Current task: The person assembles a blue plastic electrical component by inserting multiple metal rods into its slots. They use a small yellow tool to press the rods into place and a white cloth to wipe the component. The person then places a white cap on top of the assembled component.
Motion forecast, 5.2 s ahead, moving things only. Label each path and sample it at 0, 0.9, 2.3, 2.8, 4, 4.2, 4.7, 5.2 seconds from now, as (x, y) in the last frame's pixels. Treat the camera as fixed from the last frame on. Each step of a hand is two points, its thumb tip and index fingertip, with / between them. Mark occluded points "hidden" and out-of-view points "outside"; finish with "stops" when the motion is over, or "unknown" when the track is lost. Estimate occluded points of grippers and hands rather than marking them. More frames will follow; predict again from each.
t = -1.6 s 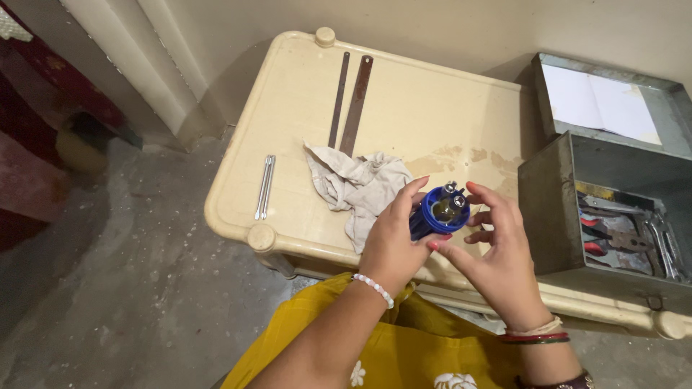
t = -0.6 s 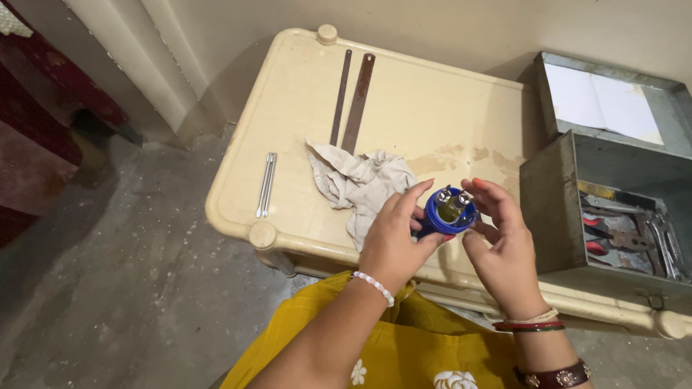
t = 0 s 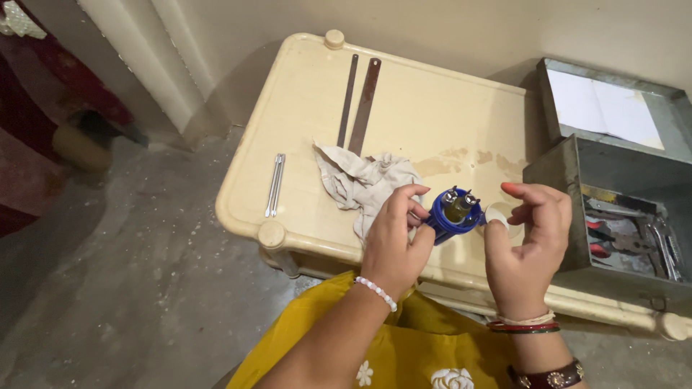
thin metal rod: (272, 185) (272, 185) (272, 185) (282, 173) (315, 197) (345, 194) (413, 200) (458, 203)
left hand: (426, 227)/(424, 189) (341, 197)/(335, 179) (240, 202)/(231, 191) (242, 201)/(231, 190) (292, 194)/(289, 180) (318, 191)/(319, 180) (385, 215)/(393, 193) (420, 230)/(424, 198)
right hand: (496, 221)/(504, 194) (367, 227)/(364, 211) (258, 231)/(248, 215) (259, 233)/(250, 216) (318, 200)/(315, 190) (350, 195)/(346, 183) (436, 201)/(436, 184) (483, 203)/(489, 183)

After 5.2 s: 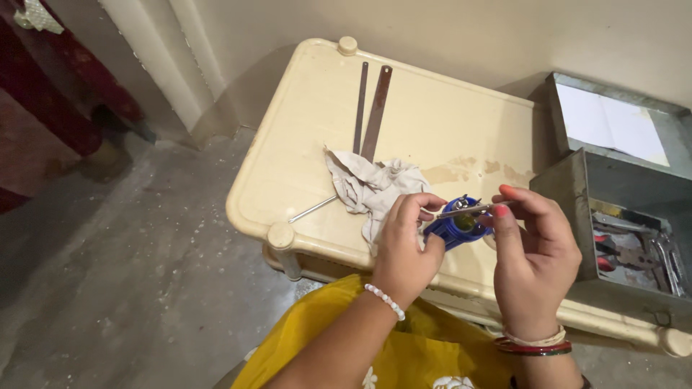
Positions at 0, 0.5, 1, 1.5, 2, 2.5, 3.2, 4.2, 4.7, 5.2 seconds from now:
blue plastic cylindrical holder: (458, 224) (461, 223) (462, 222) (461, 224) (460, 225) (459, 225) (459, 222) (439, 231) stops
thin metal rod: (471, 210) (501, 212) (494, 215) (486, 219) (477, 225) (471, 222) hidden hidden hidden hidden
left hand: (434, 235)/(439, 204) (475, 252)/(451, 185) (476, 250)/(449, 183) (472, 255)/(452, 189) (471, 257)/(455, 191) (469, 254)/(453, 192) (461, 245)/(456, 198) (433, 230)/(429, 195) (373, 211)/(367, 188) (328, 207)/(314, 191)
right hand: (500, 211)/(507, 191) (525, 209)/(532, 191) (513, 213)/(518, 193) (503, 215)/(507, 200) (495, 221)/(499, 204) (482, 222)/(485, 207) (462, 226)/(463, 215) (449, 225)/(446, 215) (391, 228)/(392, 214) (325, 240)/(326, 211)

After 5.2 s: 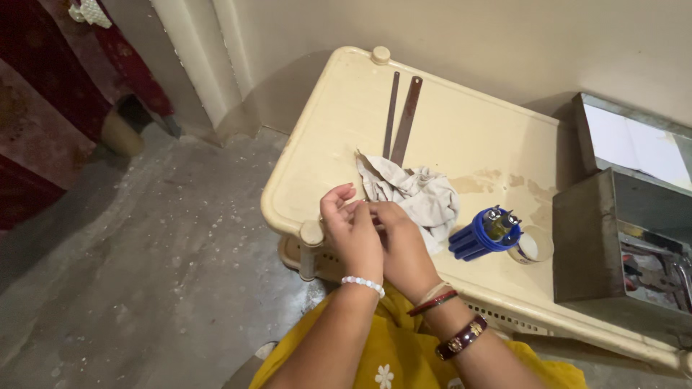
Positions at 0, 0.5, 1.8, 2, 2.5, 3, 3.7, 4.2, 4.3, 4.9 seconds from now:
blue plastic cylindrical holder: (486, 234) (486, 234) (486, 234) (486, 234) (486, 234) (521, 226) (520, 229) (520, 234) (519, 235) (511, 232)
thin metal rod: hidden hidden (449, 193) (479, 197) (558, 217) (556, 228) (553, 239) (535, 241) (535, 242) (521, 242)
left hand: (361, 206)/(349, 189) (340, 204)/(328, 188) (415, 203)/(418, 210) (444, 210)/(443, 215) (501, 248)/(480, 223) (512, 263)/(481, 196) (507, 259)/(499, 193) (504, 262)/(506, 202) (505, 262)/(504, 202) (497, 258)/(500, 201)
right hand: (360, 237)/(362, 209) (350, 234)/(345, 212) (458, 194)/(449, 192) (489, 200)/(480, 197) (584, 213)/(577, 204) (579, 224)/(574, 214) (563, 238)/(561, 223) (544, 243)/(547, 227) (545, 244)/(548, 228) (519, 247)/(528, 233)

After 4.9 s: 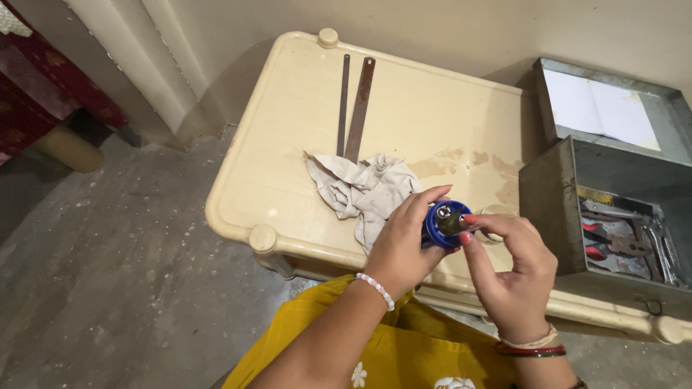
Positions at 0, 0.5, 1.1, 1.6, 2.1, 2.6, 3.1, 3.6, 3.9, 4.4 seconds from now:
white-topped clear cap: (494, 221) (494, 221) (494, 221) (494, 221) (496, 222) (499, 221) (503, 219) (508, 215) (515, 211) (507, 209)
white cloth: (362, 191) (362, 191) (362, 191) (362, 191) (362, 191) (362, 191) (373, 185) (356, 180) (306, 169) (261, 179)
left hand: (451, 247)/(447, 187) (441, 245)/(446, 191) (458, 244)/(444, 190) (450, 252)/(437, 187) (423, 250)/(428, 196) (404, 244)/(418, 200) (378, 220)/(390, 197) (335, 199)/(331, 180) (283, 192)/(271, 179) (312, 187)/(284, 166)
right hand: (467, 234)/(474, 219) (456, 237)/(462, 221) (505, 222)/(512, 209) (496, 224)/(518, 201) (478, 230)/(503, 202) (483, 231)/(524, 195) (481, 225)/(526, 199) (483, 225)/(523, 200) (490, 222)/(537, 203) (482, 222)/(528, 197)

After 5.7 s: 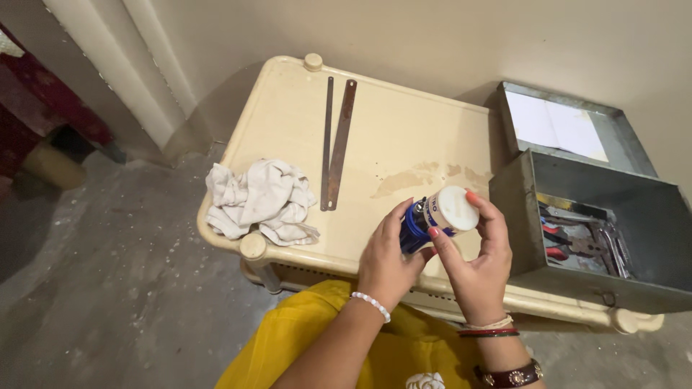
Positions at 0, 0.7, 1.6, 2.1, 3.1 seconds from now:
white-topped clear cap: (451, 211) (438, 216) stops
left hand: (437, 249)/(408, 199) (431, 245)/(411, 202) (427, 246)/(411, 203) (423, 247)/(408, 208) (421, 250)/(411, 210)
right hand: (434, 233)/(467, 196) (422, 236)/(451, 196) (418, 237)/(452, 199) (414, 239)/(456, 193) (416, 235)/(444, 196)

